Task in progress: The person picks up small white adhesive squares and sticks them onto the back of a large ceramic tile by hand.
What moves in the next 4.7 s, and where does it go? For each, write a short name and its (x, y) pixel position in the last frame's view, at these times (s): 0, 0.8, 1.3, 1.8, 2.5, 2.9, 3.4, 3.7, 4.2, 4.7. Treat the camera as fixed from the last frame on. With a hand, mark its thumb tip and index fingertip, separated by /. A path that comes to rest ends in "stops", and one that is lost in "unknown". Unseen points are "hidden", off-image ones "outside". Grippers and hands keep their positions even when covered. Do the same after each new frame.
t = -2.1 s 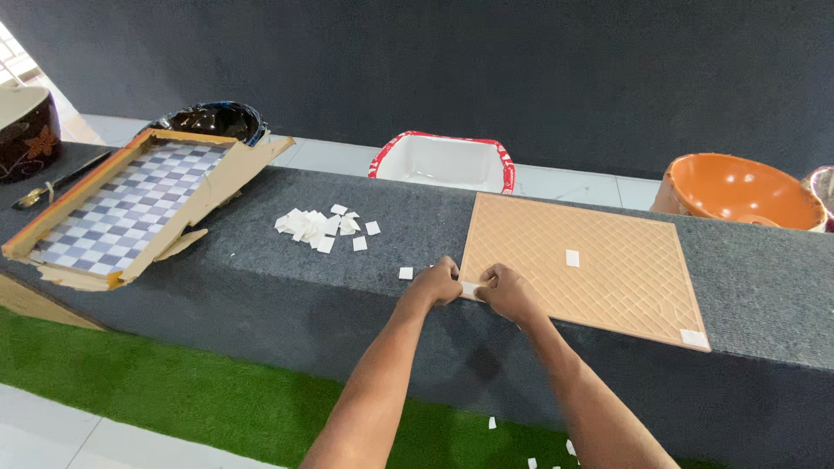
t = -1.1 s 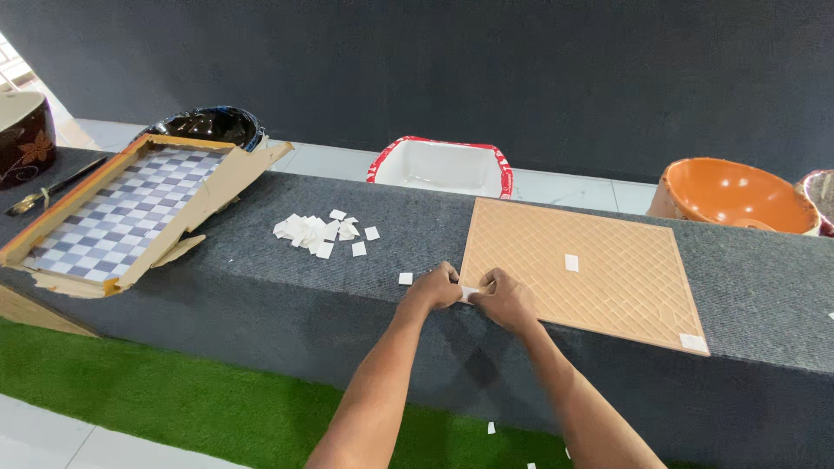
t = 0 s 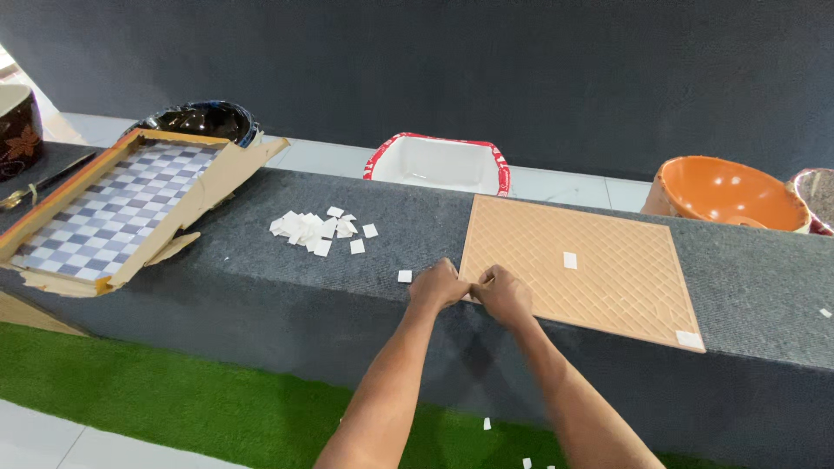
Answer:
left hand: (467, 289)/(455, 283) (458, 288)/(453, 281) (460, 284)/(456, 282) (464, 290)/(455, 281) (466, 287)/(455, 282) (472, 286)/(452, 274) (476, 290)/(455, 273) (476, 295)/(454, 275) (471, 295)/(457, 286) (504, 277)/(498, 255)
right hand: (467, 288)/(482, 286) (474, 285)/(482, 287) (469, 290)/(479, 286) (468, 295)/(478, 287) (482, 283)/(485, 287) (479, 285)/(482, 287) (475, 290)/(485, 283) (476, 295)/(483, 286) (473, 293)/(480, 287) (524, 282)/(541, 267)

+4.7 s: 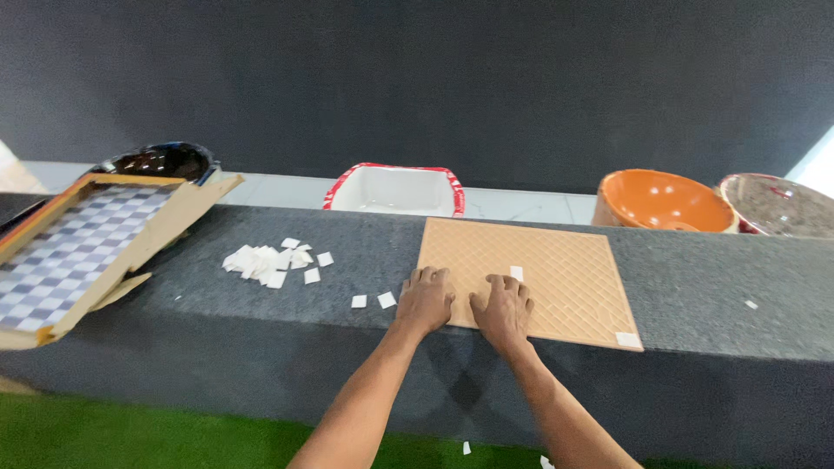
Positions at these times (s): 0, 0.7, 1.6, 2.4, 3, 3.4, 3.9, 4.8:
large tan ceramic tile: (525, 278) (523, 277) (506, 270) (496, 269) (493, 263) (497, 259) (506, 256) (505, 256)
left hand: (451, 293)/(446, 273) (489, 283)/(482, 264) (471, 278)/(461, 255) (476, 288)/(458, 269) (460, 283)/(452, 264) (482, 282)/(463, 262) (491, 284)/(472, 262) (504, 292)/(490, 273)
right hand: (473, 297)/(489, 281) (484, 295)/(509, 277) (467, 281)/(492, 266) (481, 289)/(489, 267) (464, 291)/(488, 274) (483, 286)/(500, 266) (500, 289)/(507, 266) (503, 294)/(505, 269)

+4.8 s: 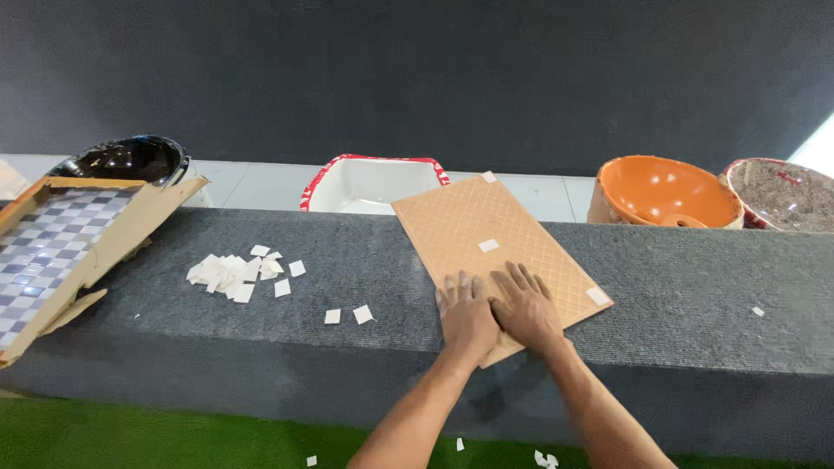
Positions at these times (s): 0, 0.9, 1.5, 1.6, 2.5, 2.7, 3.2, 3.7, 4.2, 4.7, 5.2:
large tan ceramic tile: (493, 258) (492, 253) (492, 258) (490, 258) (497, 262) (500, 261) (499, 263) (500, 274) stops
left hand: (490, 303)/(475, 280) (479, 291)/(471, 270) (466, 289)/(456, 259) (466, 286)/(450, 259) (490, 311)/(477, 287) (473, 290)/(455, 262) (473, 295)/(452, 269) (473, 311)/(453, 282) (473, 326)/(454, 293) (437, 318)/(432, 283) (315, 298)/(305, 272)
right hand: (489, 303)/(492, 274) (490, 301)/(500, 274) (471, 291)/(489, 269) (469, 290)/(486, 269) (504, 301)/(503, 273) (486, 287)/(496, 262) (480, 292)/(492, 268) (482, 306)/(493, 280) (483, 318)/(496, 291) (436, 309)/(444, 279) (330, 293)/(336, 267)

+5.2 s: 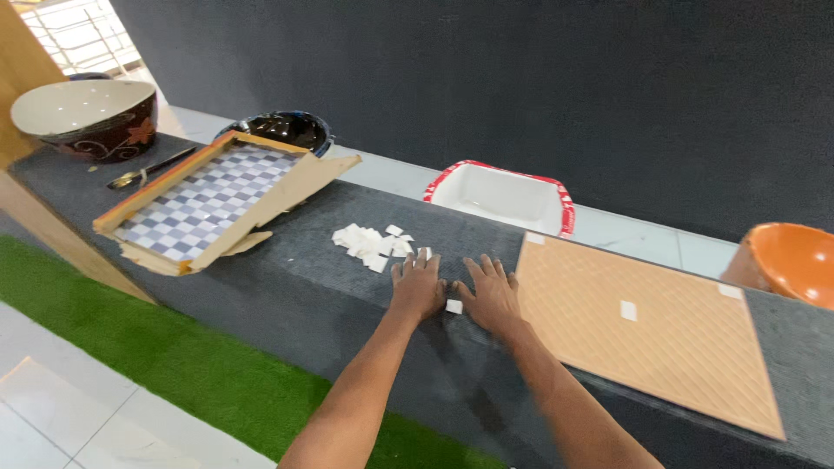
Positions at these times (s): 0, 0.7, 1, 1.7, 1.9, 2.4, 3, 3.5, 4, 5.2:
small white adhesive square: (375, 263) (376, 260) (378, 262) (450, 269) (504, 282) (673, 373) outside outside outside (737, 379)
left hand: (443, 284)/(436, 258) (371, 272)/(368, 259) (371, 271)/(376, 260) (447, 266)/(450, 267) (497, 279)/(502, 282) (659, 356)/(659, 355) (814, 467)/(815, 466) outside (827, 449)/(811, 441) (694, 368)/(688, 370)
right hand: (458, 283)/(465, 260) (383, 270)/(386, 255) (383, 271)/(389, 259) (457, 262)/(452, 258) (509, 278)/(512, 276) (673, 366)/(670, 362) outside outside outside (752, 381)/(747, 386)

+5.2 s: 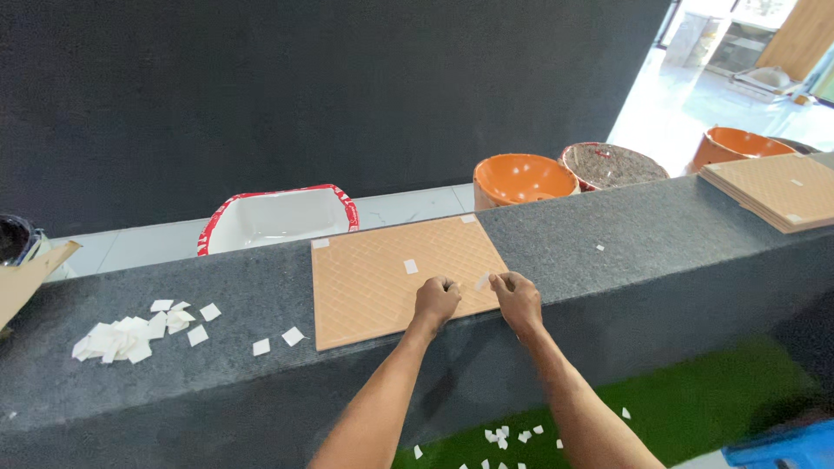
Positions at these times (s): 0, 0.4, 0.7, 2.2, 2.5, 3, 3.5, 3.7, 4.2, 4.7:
small white adhesive square: (482, 281) (504, 283) (495, 284) (498, 284) (499, 284) (498, 292) stops
left hand: (461, 288)/(462, 292) (486, 281)/(478, 287) (494, 285)/(483, 290) (507, 290)/(497, 286) (506, 292)/(497, 286) (505, 298)/(497, 290) (504, 296)/(500, 290) (502, 295)/(499, 290) (511, 299)/(502, 292) (504, 293)/(497, 291)
right hand: (491, 277)/(493, 282) (506, 273)/(517, 284) (503, 272)/(521, 283) (502, 276)/(519, 280) (502, 276)/(519, 279) (503, 286)/(516, 280) (509, 286)/(515, 279) stops

